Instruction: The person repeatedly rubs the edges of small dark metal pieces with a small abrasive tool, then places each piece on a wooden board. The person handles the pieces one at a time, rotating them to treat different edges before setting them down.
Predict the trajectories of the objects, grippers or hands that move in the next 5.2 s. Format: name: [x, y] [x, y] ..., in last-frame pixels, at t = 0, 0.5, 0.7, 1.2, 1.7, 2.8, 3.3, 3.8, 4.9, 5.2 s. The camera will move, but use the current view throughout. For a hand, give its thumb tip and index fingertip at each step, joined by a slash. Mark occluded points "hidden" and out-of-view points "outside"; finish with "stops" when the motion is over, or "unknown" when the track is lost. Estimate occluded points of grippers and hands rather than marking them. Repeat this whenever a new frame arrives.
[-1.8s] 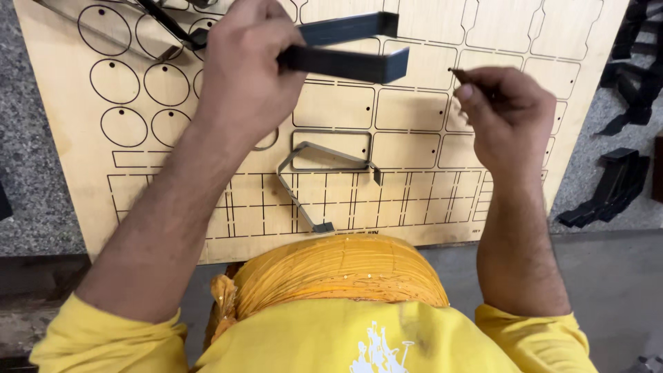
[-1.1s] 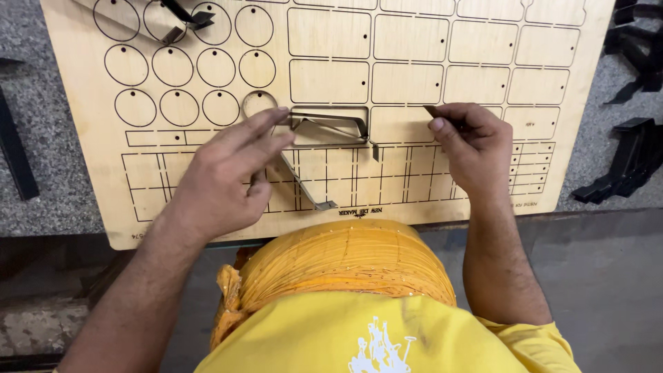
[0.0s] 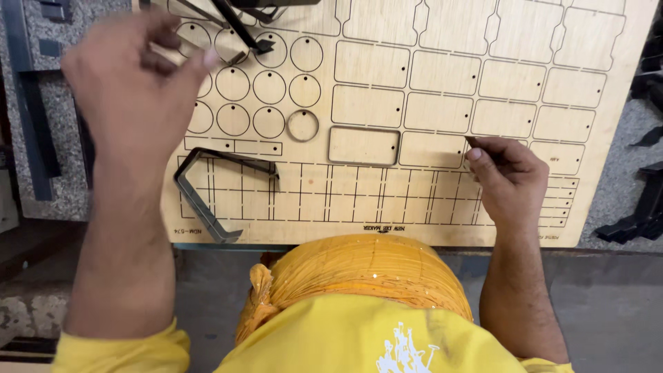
small flat abrasive tool: [477, 145] [477, 143] [475, 141] [474, 133] [475, 126] [451, 58] [448, 58] [449, 57] [450, 58] [469, 46]
bent dark metal strip: [234, 23] [232, 2] outside [337, 64] [363, 52] [376, 59] stops
bent dark metal strip: hidden [234, 38] [208, 59] [207, 44] stops
left hand: [208, 55]/[182, 29] outside [182, 8]/outside [322, 74]/[330, 50] [345, 68]/[342, 51] [343, 77]/[349, 32] [342, 69]/[344, 31] [339, 68]/[344, 36] [349, 63]/[348, 51] [351, 60]/[347, 52]
right hand: [476, 151]/[478, 141] [477, 149]/[478, 140] [473, 146]/[475, 138] [473, 140]/[475, 131] [475, 135]/[477, 127] [424, 71]/[432, 76] [425, 73]/[434, 79] [425, 70]/[435, 81] [423, 73]/[435, 78] [451, 54]/[453, 53]

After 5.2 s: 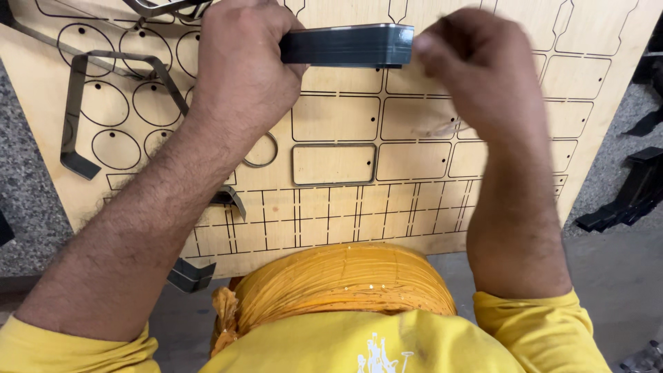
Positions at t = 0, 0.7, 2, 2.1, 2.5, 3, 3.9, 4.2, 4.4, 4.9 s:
small flat abrasive tool: [448, 29] [498, 85] [493, 73] [493, 71] [498, 54] [470, 60] [428, 120] [424, 101] [428, 73] [429, 66]
bent dark metal strip: [338, 47] [345, 44] [348, 42] [348, 40] [349, 36] [333, 57] [302, 75] [304, 89] [307, 82] [330, 74]
left hand: [305, 50]/[299, 41] [308, 50]/[301, 46] [300, 51]/[300, 46] [302, 49]/[303, 42] [296, 48]/[302, 38] [294, 58]/[290, 44] [268, 46]/[259, 43] [272, 74]/[257, 82] [287, 78]/[268, 87] [287, 86]/[291, 61]
right hand: [426, 39]/[429, 37] [396, 64]/[385, 62] [403, 58]/[380, 59] [401, 53]/[379, 57] [395, 61]/[368, 60] [466, 77]/[467, 56] [419, 129]/[418, 115] [390, 107]/[395, 105] [389, 84]/[389, 88] [396, 71]/[395, 75]

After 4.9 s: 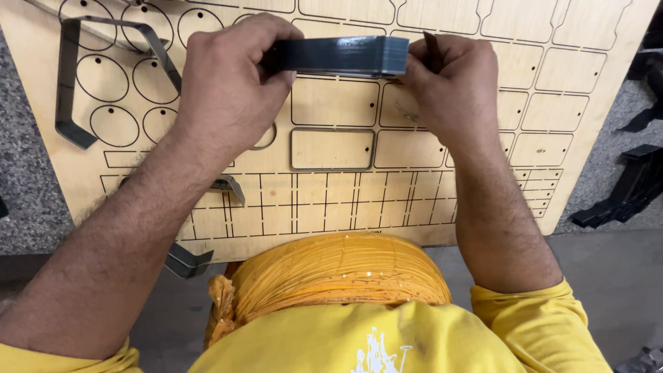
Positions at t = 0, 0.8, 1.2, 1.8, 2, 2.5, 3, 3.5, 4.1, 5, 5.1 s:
small flat abrasive tool: [432, 50] [434, 48] [431, 48] [433, 47] [440, 40] [509, 41] [496, 30] [495, 30] [512, 39] [455, 111] [455, 110]
bent dark metal strip: [334, 56] [334, 56] [338, 56] [336, 55] [338, 58] [343, 54] [345, 53] [346, 53] [342, 50] [177, 228] [177, 217]
left hand: [291, 66]/[295, 40] [293, 64]/[300, 36] [299, 68]/[296, 31] [301, 58]/[299, 51] [297, 59]/[298, 52] [305, 57]/[300, 54] [304, 60]/[302, 56] [303, 62]/[302, 53] [306, 57]/[298, 47] [167, 234]/[175, 209] [172, 225]/[175, 197]
right hand: [400, 55]/[398, 59] [397, 52]/[399, 58] [392, 50]/[396, 59] [393, 52]/[397, 59] [406, 50]/[414, 45] [373, 68]/[400, 69] [364, 67]/[394, 68] [362, 65]/[389, 66] [383, 34]/[381, 21] [444, 113]/[449, 103] [446, 112]/[450, 103]

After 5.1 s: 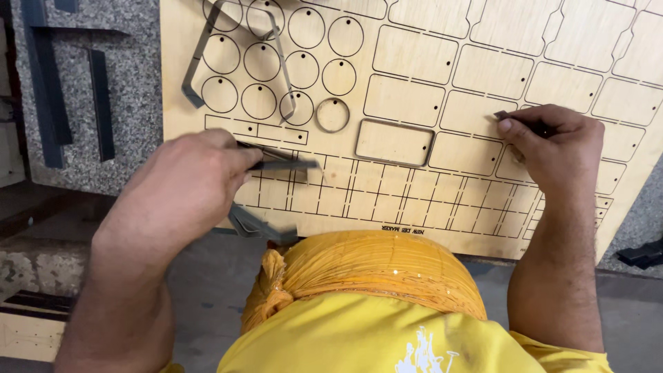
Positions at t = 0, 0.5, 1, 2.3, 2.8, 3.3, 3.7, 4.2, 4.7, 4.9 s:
small flat abrasive tool: [513, 120] [511, 117] [520, 112] [513, 40] [507, 49] stops
bent dark metal strip: [259, 167] [291, 164] stops
bent dark metal strip: [220, 8] [220, 8] [364, 33] [423, 41] [422, 48] [426, 50] [426, 47] [431, 45] [426, 47] [424, 49]
left hand: [249, 177]/[254, 154] [221, 76]/[179, 30] [337, 100]/[338, 16] [381, 55]/[393, 21] [382, 55]/[385, 36] [381, 57]/[389, 35] [381, 55]/[385, 36] [392, 54]/[396, 34] [392, 52]/[387, 44] [395, 52]/[388, 44]
right hand: [504, 121]/[508, 114] [503, 121]/[509, 116] [471, 120]/[484, 94] [483, 55]/[485, 56] [479, 65]/[480, 64] [479, 61]/[481, 65] [478, 63]/[481, 66] [477, 59]/[481, 60] [476, 61]/[480, 61] [474, 61]/[480, 66]

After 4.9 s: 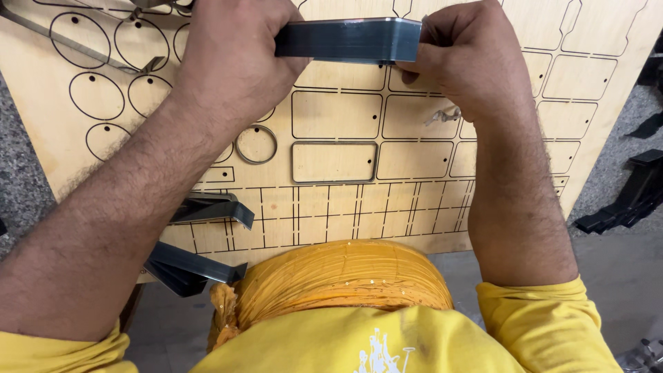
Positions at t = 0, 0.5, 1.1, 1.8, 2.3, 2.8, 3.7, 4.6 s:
small flat abrasive tool: [429, 27] [423, 23] [487, 73] [487, 78] [487, 77] [482, 84] [440, 109] hidden
bent dark metal strip: [340, 40] [342, 43] [345, 39] [348, 40] [350, 42] [349, 40] [315, 77] [314, 48]
left hand: [307, 48]/[295, 40] [309, 50]/[296, 41] [307, 45]/[299, 39] [321, 51]/[304, 37] [320, 48]/[303, 36] [317, 49]/[302, 32] [293, 38]/[282, 36] [304, 64]/[291, 19]
right hand: [397, 48]/[405, 51] [430, 34]/[423, 25] [395, 57]/[370, 53] [398, 60]/[375, 59] [390, 57]/[375, 54] [395, 64]/[368, 52] [414, 85]/[387, 95] [419, 70]/[401, 58]

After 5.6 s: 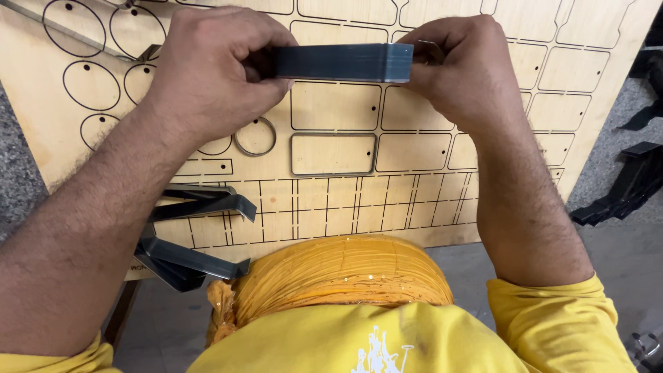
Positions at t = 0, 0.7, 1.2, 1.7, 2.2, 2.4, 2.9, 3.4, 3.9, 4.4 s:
small flat abrasive tool: [427, 49] [426, 46] [427, 45] [427, 43] [426, 40] [427, 41] [432, 54] [497, 32] stops
left hand: [287, 74]/[291, 46] [288, 71]/[290, 47] [308, 78]/[296, 39] [302, 68]/[299, 56] [301, 68]/[298, 54] [300, 71]/[299, 55] [298, 73]/[298, 56] [298, 67]/[298, 57] [300, 70]/[300, 58] [293, 76]/[295, 63]
right hand: [394, 67]/[401, 47] [385, 62]/[396, 42] [387, 63]/[396, 41] [385, 61]/[393, 38] [384, 60]/[394, 44] [382, 58]/[392, 40] [408, 50]/[390, 43] [363, 67]/[392, 68] [361, 65]/[389, 70] [367, 45]/[364, 37]

